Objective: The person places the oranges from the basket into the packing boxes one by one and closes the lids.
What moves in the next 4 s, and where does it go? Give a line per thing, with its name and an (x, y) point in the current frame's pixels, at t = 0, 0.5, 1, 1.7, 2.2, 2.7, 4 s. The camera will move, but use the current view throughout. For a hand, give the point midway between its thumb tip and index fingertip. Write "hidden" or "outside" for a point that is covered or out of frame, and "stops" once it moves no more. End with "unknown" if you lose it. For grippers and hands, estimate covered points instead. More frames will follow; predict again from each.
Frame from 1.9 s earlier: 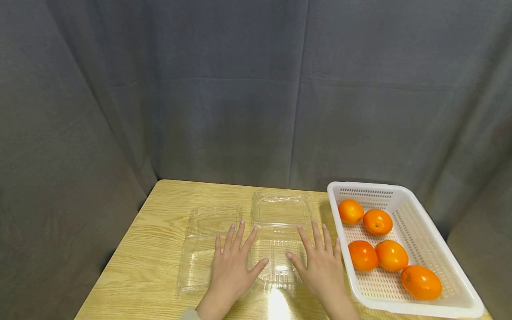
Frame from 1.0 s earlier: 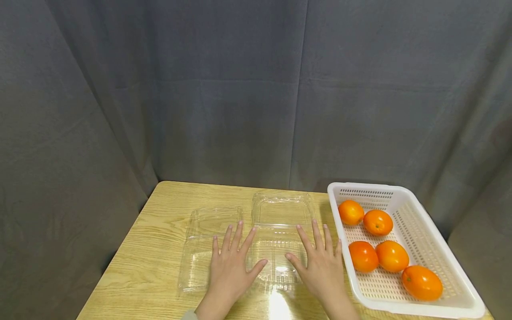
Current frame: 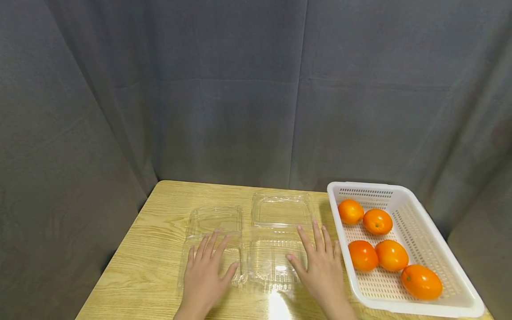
left hand: (236, 244) (210, 247) (191, 249) (184, 254) (191, 255) stops
right hand: (291, 236) (292, 238) (294, 239) (298, 242) (301, 244) (314, 238) (378, 224)

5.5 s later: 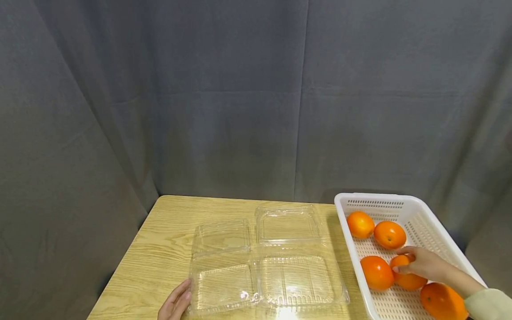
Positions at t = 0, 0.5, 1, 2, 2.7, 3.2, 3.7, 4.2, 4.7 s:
orange: (409, 272) (413, 256) (400, 242) (326, 232) (267, 243) (235, 253) (216, 265) (204, 274) (202, 278)
right hand: (386, 255) (394, 240) (384, 228) (313, 220) (260, 234) (230, 243) (213, 256) (201, 267) (199, 274)

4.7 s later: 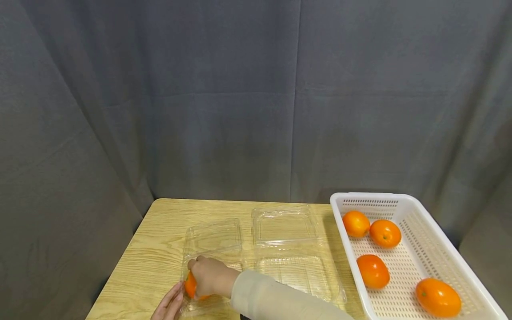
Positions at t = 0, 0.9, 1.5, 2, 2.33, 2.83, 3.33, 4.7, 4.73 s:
right hand: (196, 278) (201, 268) (224, 291) (253, 291) (280, 279) (311, 263) (345, 250) unknown

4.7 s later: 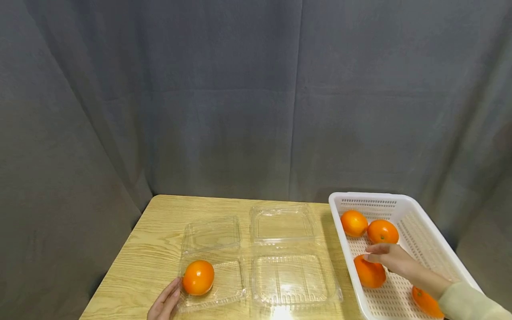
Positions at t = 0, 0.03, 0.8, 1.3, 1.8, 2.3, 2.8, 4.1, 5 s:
reddish orange: (370, 271) (370, 271) (369, 271) (370, 268) (379, 251) (372, 238) (350, 230) (277, 245) (240, 258)

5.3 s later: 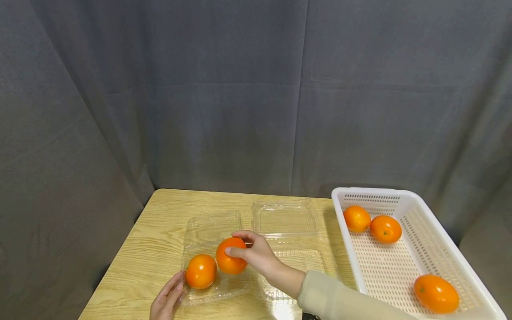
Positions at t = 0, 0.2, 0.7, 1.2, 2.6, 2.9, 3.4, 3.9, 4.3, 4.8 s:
right hand: (232, 238) (230, 238) (222, 240) (221, 243) (220, 254) (220, 252) (225, 256) (234, 270) (241, 272) (254, 277)

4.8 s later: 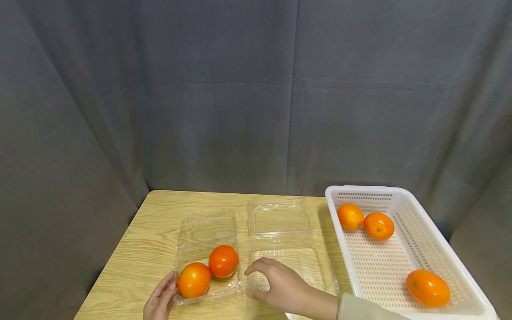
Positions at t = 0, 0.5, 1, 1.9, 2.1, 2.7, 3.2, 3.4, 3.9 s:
left hand: (181, 266) (170, 266) (194, 270) (251, 290) (256, 291) (260, 277) (257, 272) stops
right hand: (249, 276) (258, 268) (268, 266) (276, 263) (276, 263) (278, 260) (280, 255) (281, 251) (308, 220)

